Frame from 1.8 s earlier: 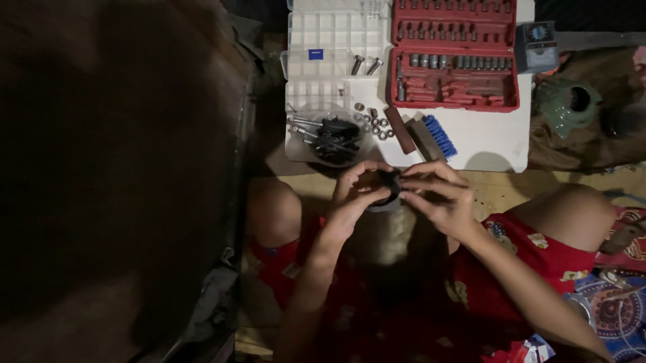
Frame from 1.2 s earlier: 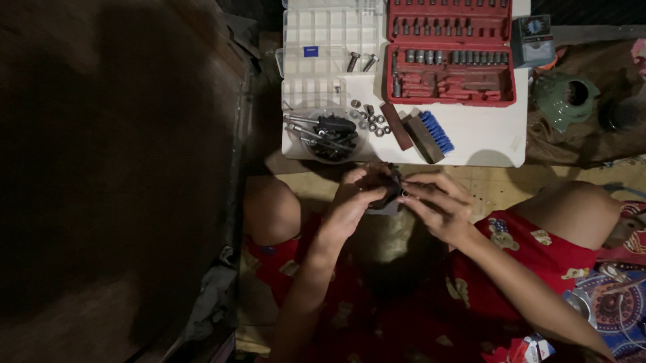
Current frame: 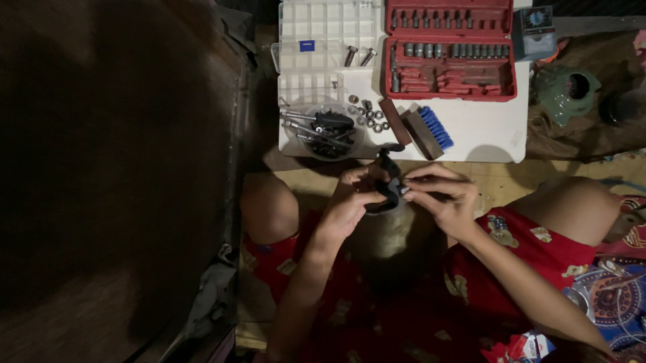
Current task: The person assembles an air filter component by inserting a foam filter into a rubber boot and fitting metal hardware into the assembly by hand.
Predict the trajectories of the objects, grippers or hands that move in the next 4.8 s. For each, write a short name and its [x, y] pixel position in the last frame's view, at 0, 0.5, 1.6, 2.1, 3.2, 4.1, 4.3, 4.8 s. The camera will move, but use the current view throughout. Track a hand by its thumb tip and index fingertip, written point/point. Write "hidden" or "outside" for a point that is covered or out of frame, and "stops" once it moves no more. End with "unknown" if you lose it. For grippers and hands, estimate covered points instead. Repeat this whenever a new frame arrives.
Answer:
dark gray cloth-like foam filter piece: [387, 185] [385, 187] [389, 192] [387, 192] [387, 192] [388, 196] stops
left hand: [387, 196]/[385, 181] [386, 188]/[392, 180] [399, 197]/[401, 186] [395, 197]/[399, 189] [394, 189]/[398, 179] [390, 190]/[395, 172] [389, 190]/[392, 169] [387, 196]/[394, 167]
right hand: [407, 195]/[407, 184] [380, 107]/[380, 99] [352, 118]/[356, 118] [396, 138]/[396, 132] [395, 132]/[393, 120] [404, 193]/[405, 175] [403, 193]/[402, 173] [408, 191]/[400, 182]

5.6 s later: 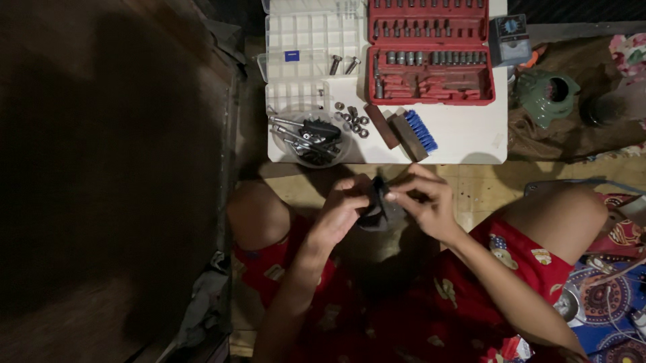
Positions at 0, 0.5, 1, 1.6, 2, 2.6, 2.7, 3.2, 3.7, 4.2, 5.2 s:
dark gray cloth-like foam filter piece: [380, 204] [383, 201] [386, 211] [385, 200] [381, 200] [386, 202] [384, 204] [387, 203] [388, 175] [384, 183] [377, 183]
left hand: [370, 200]/[370, 191] [374, 198]/[376, 189] [373, 198]/[375, 191] [374, 189]/[377, 184] [373, 191]/[373, 192] [373, 198]/[368, 192] [375, 198]/[369, 193] [376, 199]/[374, 190] [373, 188]/[374, 177] [378, 194]/[380, 183] [371, 188]/[374, 180]
right hand: [389, 196]/[391, 189] [390, 200]/[401, 196] [396, 185]/[402, 190] [390, 193]/[399, 186] [383, 198]/[393, 191] [390, 190]/[402, 189] [389, 189]/[403, 189] [398, 180]/[394, 183] [388, 200]/[396, 185] [388, 202]/[397, 184] [385, 207]/[392, 204]

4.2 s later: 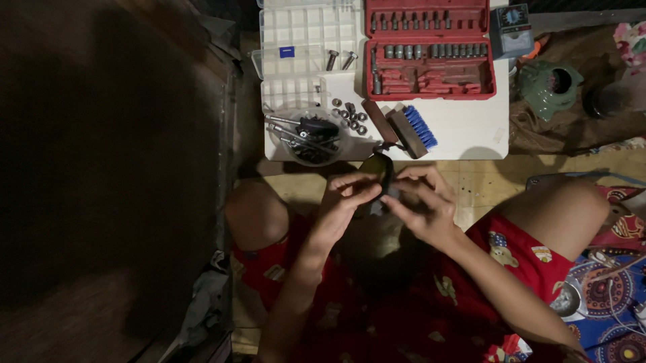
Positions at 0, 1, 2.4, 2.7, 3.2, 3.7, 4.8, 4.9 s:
right hand: [386, 198]/[394, 180] [383, 204]/[390, 201] [388, 194]/[394, 180] [387, 193]/[387, 183] [387, 192]/[392, 181] [391, 188]/[391, 187] [389, 195]/[388, 180] [391, 196]/[388, 179]

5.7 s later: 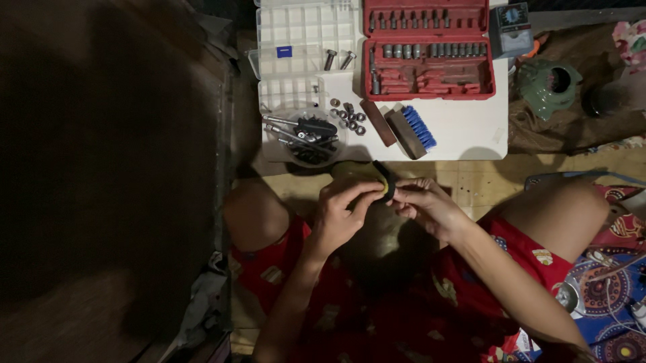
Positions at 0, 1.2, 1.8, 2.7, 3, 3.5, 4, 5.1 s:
dark gray cloth-like foam filter piece: [385, 182] [375, 181] [375, 190] [373, 190] [377, 193] [381, 193] [377, 201] [379, 198]
left hand: [376, 191]/[379, 184] [373, 191]/[373, 183] [359, 190]/[371, 169] [370, 182]/[379, 180] [363, 192]/[367, 174] [376, 198]/[374, 181] [371, 196]/[377, 184] [376, 190]/[380, 178]
right hand: [395, 193]/[390, 195] [388, 194]/[384, 194] [401, 189]/[400, 177] [392, 190]/[395, 174] [393, 194]/[396, 177] [393, 198]/[393, 186] [392, 201]/[391, 189] [397, 199]/[396, 192]

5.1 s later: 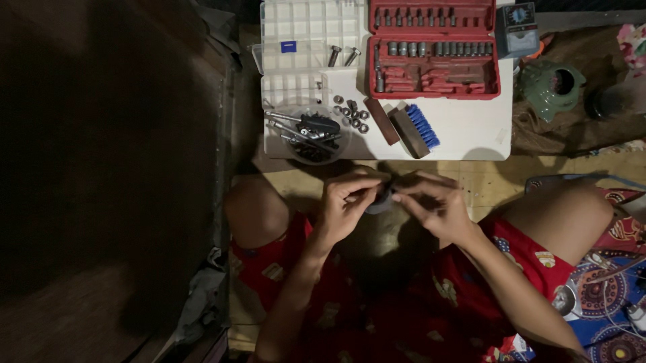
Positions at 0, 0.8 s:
right hand: [399, 197]/[398, 190] [401, 187]/[401, 174]

